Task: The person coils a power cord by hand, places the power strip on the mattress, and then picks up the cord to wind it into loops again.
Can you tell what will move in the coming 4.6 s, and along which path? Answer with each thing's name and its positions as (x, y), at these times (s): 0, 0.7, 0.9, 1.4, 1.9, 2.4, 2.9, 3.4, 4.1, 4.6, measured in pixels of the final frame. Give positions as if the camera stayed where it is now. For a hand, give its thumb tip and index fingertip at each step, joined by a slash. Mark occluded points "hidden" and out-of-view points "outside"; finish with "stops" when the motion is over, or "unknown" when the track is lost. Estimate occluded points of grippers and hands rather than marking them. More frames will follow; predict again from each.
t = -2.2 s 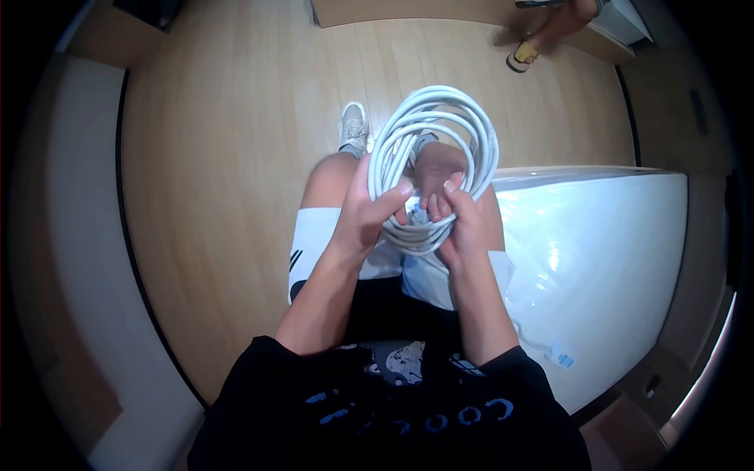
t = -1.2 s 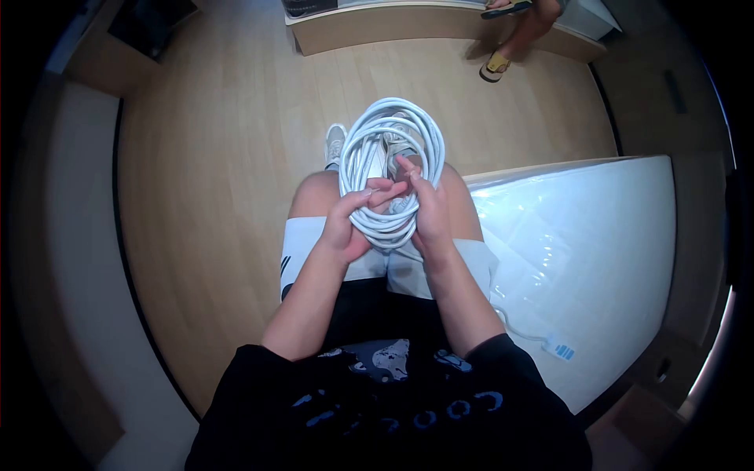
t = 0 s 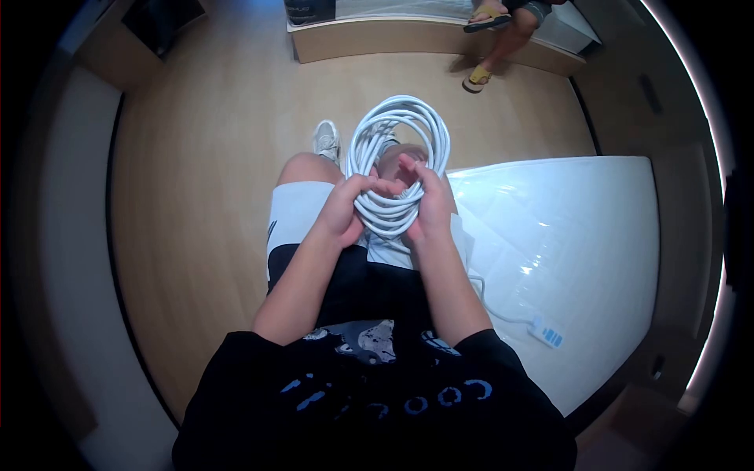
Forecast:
white power strip with long cord: (397, 165) (389, 164) (394, 171) (415, 206) (425, 249) (427, 239) (436, 241) (446, 222) (394, 184) (393, 241)
left hand: (370, 180)/(379, 174) (356, 197)/(385, 167) (363, 201)/(389, 169) (354, 246)/(374, 223) (408, 259)/(425, 248) (405, 185)/(421, 169) (429, 231)/(431, 213) (419, 243)/(427, 199) (372, 162)/(374, 132) (401, 228)/(431, 212)
right hand: (420, 161)/(402, 159) (403, 181)/(391, 171) (401, 191)/(387, 175) (467, 243)/(464, 195) (427, 277)/(423, 205) (457, 251)/(440, 221) (465, 254)/(448, 234) (470, 230)/(460, 214) (452, 263)/(455, 241) (482, 249)/(486, 235)

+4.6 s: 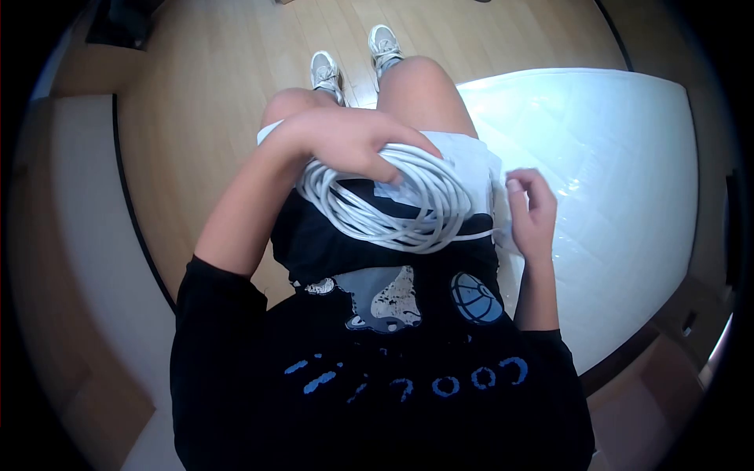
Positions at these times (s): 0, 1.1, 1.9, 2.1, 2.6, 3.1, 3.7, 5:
white power strip with long cord: (389, 198) (427, 177) (441, 109) (420, 116) (410, 130) (488, 114) (476, 144) (410, 185)
left hand: (395, 182)/(434, 155) (385, 208)/(373, 127) (320, 63)/(376, 58) (313, 77)/(359, 78) (386, 119)/(373, 77) (470, 86)/(465, 52) (454, 110)/(449, 61) (385, 197)/(395, 164)
right hand: (504, 193)/(509, 174) (468, 195)/(463, 161) (504, 119)/(479, 88) (473, 111)/(448, 103) (475, 159)/(438, 145) (537, 143)/(503, 104) (525, 198)/(479, 127) (435, 186)/(422, 165)

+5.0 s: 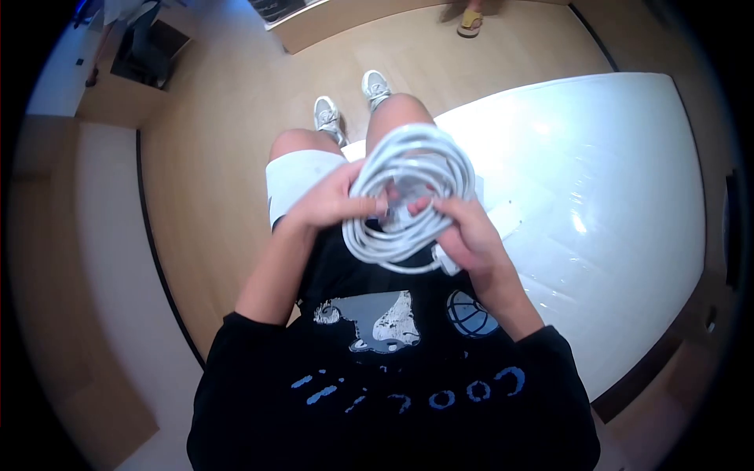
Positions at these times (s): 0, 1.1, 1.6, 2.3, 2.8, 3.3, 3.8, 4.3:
white power strip with long cord: (411, 198) (438, 214) (439, 213) (547, 236) (646, 331) (621, 298) (613, 299) (596, 302)
left hand: (386, 208)/(396, 179) (409, 207)/(409, 199) (414, 211)/(413, 201) (533, 225)/(535, 206) (499, 174)/(499, 167) (512, 222)/(514, 206) (509, 226)/(512, 209) (500, 227)/(507, 210)
right hand: (436, 198)/(423, 180) (500, 246)/(525, 212) (479, 222)/(480, 198) (569, 270)/(563, 234) (642, 331)/(657, 342) (600, 298)/(623, 296) (600, 317)/(598, 321) (568, 308)/(579, 305)

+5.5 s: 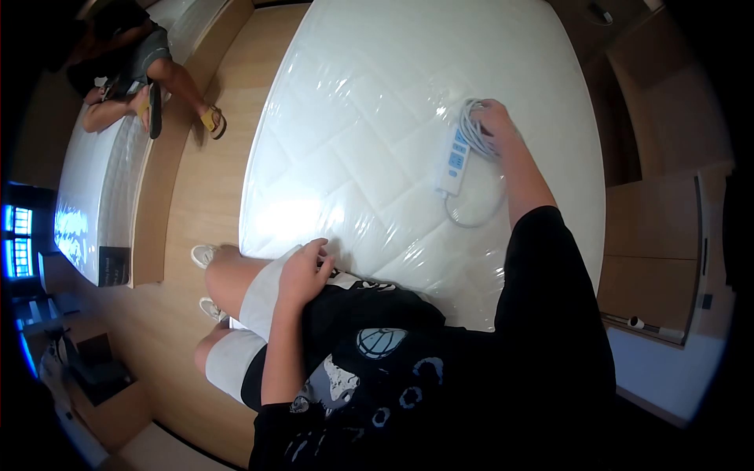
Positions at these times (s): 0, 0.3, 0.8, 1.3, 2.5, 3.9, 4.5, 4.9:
white power strip with long cord: (470, 139) (477, 125) (444, 139) (429, 158) (357, 196) (447, 182) (429, 121) (429, 144)
left hand: (331, 260)/(325, 244) (332, 259)/(325, 244) (341, 215)/(305, 163) (238, 292)/(256, 286) unknown
right hand: (477, 109)/(482, 104) (587, 66)/(583, 65) (613, 88)/outside (472, 218)/(455, 206) (433, 142)/(445, 138) (462, 217)/(475, 187) (571, 54)/(579, 63) (517, 50)/(538, 43)

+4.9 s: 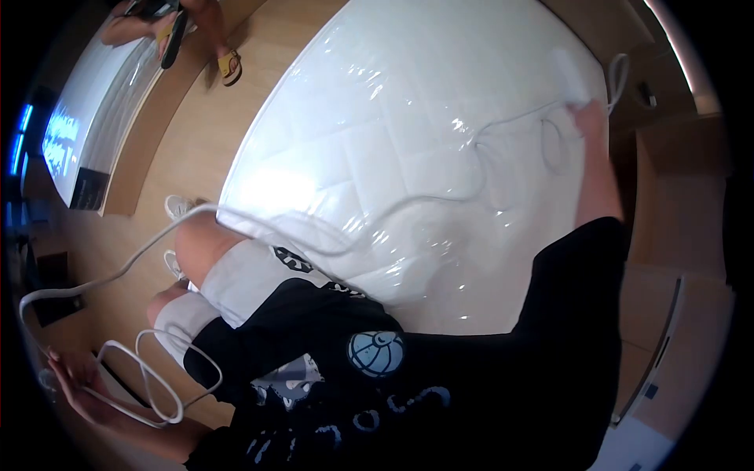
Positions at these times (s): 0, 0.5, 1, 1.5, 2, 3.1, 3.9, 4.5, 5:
white power strip with long cord: (459, 197) (327, 236) (221, 255) (198, 201) (167, 337) (135, 406) (144, 361) (160, 348) (159, 360)
left hand: (51, 351)/(52, 337) (82, 379)/(88, 373) (85, 380)/(90, 375) (103, 332)/(111, 328) (155, 322)/(146, 311) (118, 414)/(123, 404) (165, 398)/(155, 381) (191, 384)/(183, 347) (170, 377)/(150, 346)
right hand: (565, 103)/(588, 104) (487, 181)/(494, 164) (464, 178)/(468, 164) (431, 121)/(438, 95) (302, 281)/(304, 264) (173, 443)/(146, 424) (128, 331)/(127, 327) (140, 338)/(137, 321) (136, 380)/(121, 352)

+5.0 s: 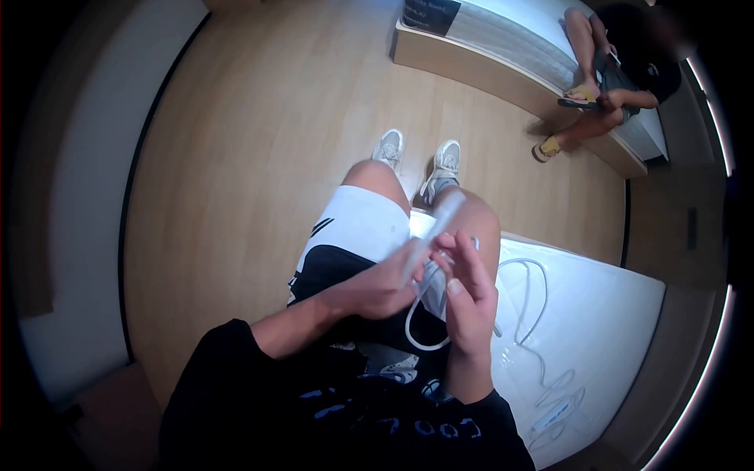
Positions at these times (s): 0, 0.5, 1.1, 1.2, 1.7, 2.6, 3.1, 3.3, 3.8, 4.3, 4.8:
white power strip with long cord: (431, 271) (319, 254) (404, 267) (406, 271) (412, 275) (466, 265) (569, 233) (570, 250) (561, 237) (559, 231) (522, 211)
left hand: (416, 293)/(438, 250) (257, 202)/(295, 125) (357, 299)/(380, 235) (368, 298)/(379, 238) (383, 308)/(379, 250) (432, 297)/(429, 225) (529, 261)/(557, 183) (534, 270)/(568, 207) (537, 245)/(543, 195) (526, 186)/(529, 221) (493, 173)/(512, 195)
right hand: (448, 282)/(460, 233) (409, 274)/(416, 250) (426, 254)/(435, 233) (429, 254)/(432, 235) (431, 254)/(429, 235) (516, 245)/(513, 211) (593, 252)/(601, 215) (602, 264)/(597, 229) (589, 222)/(569, 206) (592, 229)/(569, 202) (553, 220)/(531, 216)

